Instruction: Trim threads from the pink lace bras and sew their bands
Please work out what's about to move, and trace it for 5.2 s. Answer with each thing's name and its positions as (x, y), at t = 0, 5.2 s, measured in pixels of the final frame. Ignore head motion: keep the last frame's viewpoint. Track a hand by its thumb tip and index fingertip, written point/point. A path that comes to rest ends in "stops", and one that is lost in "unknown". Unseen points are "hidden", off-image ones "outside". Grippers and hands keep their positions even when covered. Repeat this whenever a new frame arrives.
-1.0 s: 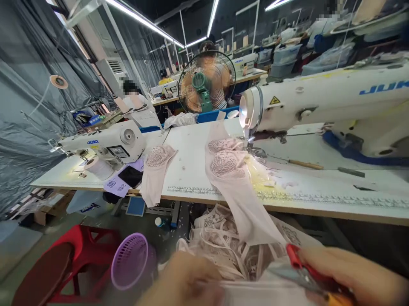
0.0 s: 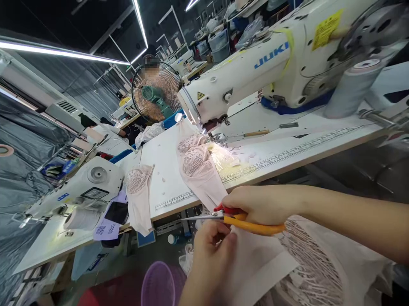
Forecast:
red and orange scissors: (229, 218) (277, 220)
pink lace bra: (252, 265) (269, 280)
left hand: (232, 233)/(230, 239) (254, 261)/(223, 208)
right hand: (243, 223)/(245, 218) (260, 250)/(264, 242)

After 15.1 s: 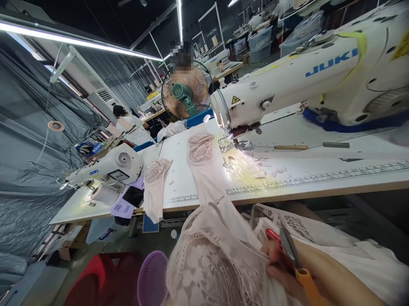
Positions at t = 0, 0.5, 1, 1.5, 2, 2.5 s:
red and orange scissors: (295, 265) (280, 250) (267, 237) (248, 231) (240, 220) (235, 223)
pink lace bra: (214, 263) (234, 274) (253, 284) (262, 283) (252, 279) (251, 278)

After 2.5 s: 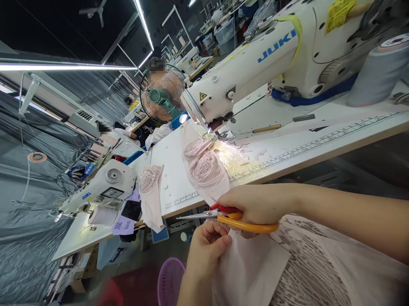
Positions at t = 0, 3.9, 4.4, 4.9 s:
red and orange scissors: (225, 217) (284, 279) hidden hidden
pink lace bra: (249, 268) outside (249, 296) (279, 278)
left hand: (232, 238)/(225, 238) (263, 292)/(265, 291) (211, 263)/(213, 250) (266, 256)/(242, 222)
right hand: (247, 231)/(243, 218) (301, 294)/(308, 298) unknown

